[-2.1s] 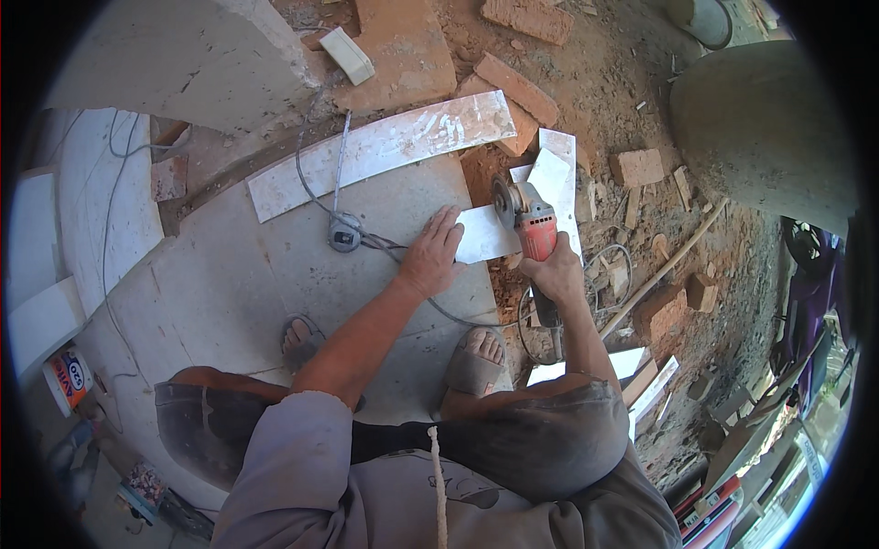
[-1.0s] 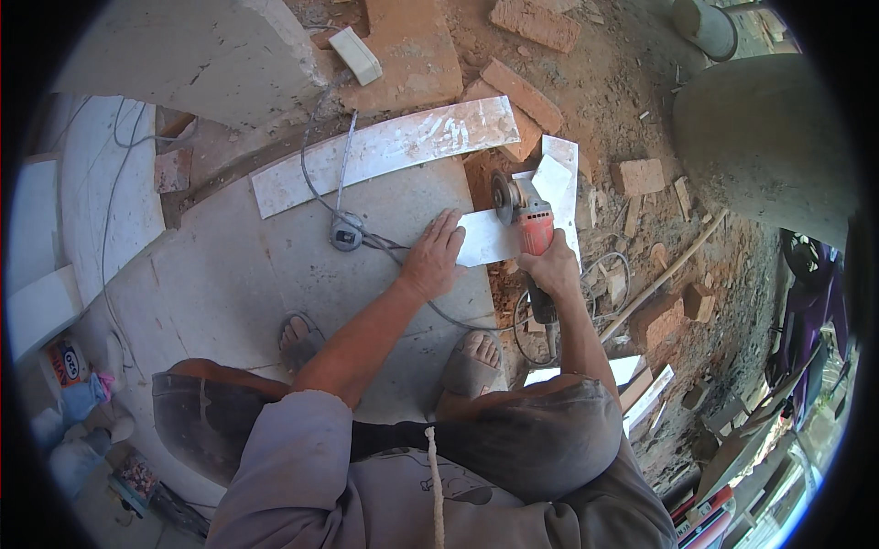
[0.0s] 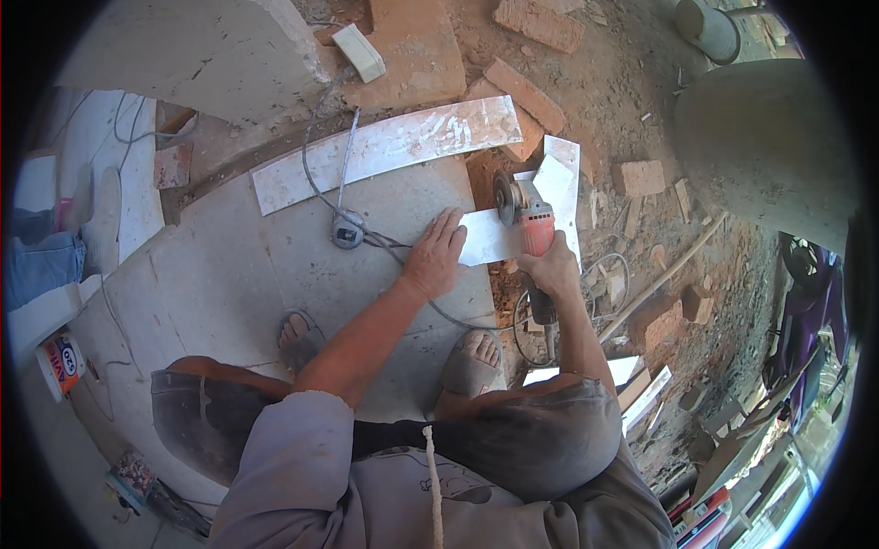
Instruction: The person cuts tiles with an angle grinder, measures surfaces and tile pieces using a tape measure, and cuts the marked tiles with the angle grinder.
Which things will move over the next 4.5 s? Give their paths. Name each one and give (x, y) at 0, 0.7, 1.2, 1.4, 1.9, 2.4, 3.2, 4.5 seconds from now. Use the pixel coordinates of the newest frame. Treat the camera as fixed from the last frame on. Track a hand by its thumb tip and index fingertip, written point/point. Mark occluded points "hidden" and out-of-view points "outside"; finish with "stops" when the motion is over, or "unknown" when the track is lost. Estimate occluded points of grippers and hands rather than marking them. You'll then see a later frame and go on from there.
red angle grinder: (534, 229) (537, 232) (539, 235) (538, 236) (537, 239) (538, 241) (539, 246) (541, 252)
right hand: (523, 258)/(551, 245) (522, 258)/(552, 247) (523, 261)/(552, 250) (523, 263)/(552, 250) (525, 265)/(554, 252) (522, 266)/(555, 255) (525, 273)/(555, 258) (526, 282)/(556, 266)

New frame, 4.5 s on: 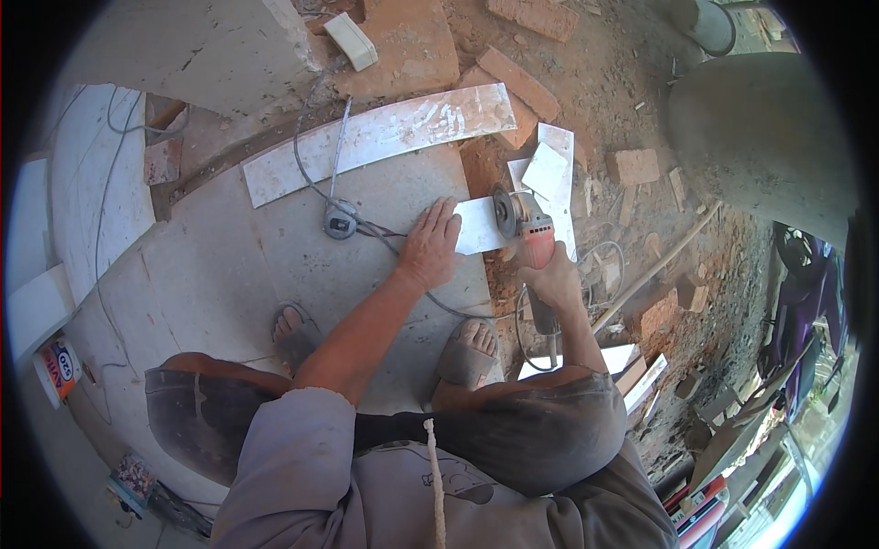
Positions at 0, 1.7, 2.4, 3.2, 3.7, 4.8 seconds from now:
right hand: (522, 270)/(552, 254) (526, 280)/(556, 263) (534, 283)/(558, 266) (528, 273)/(554, 256) (527, 279)/(554, 261) (521, 279)/(554, 265)

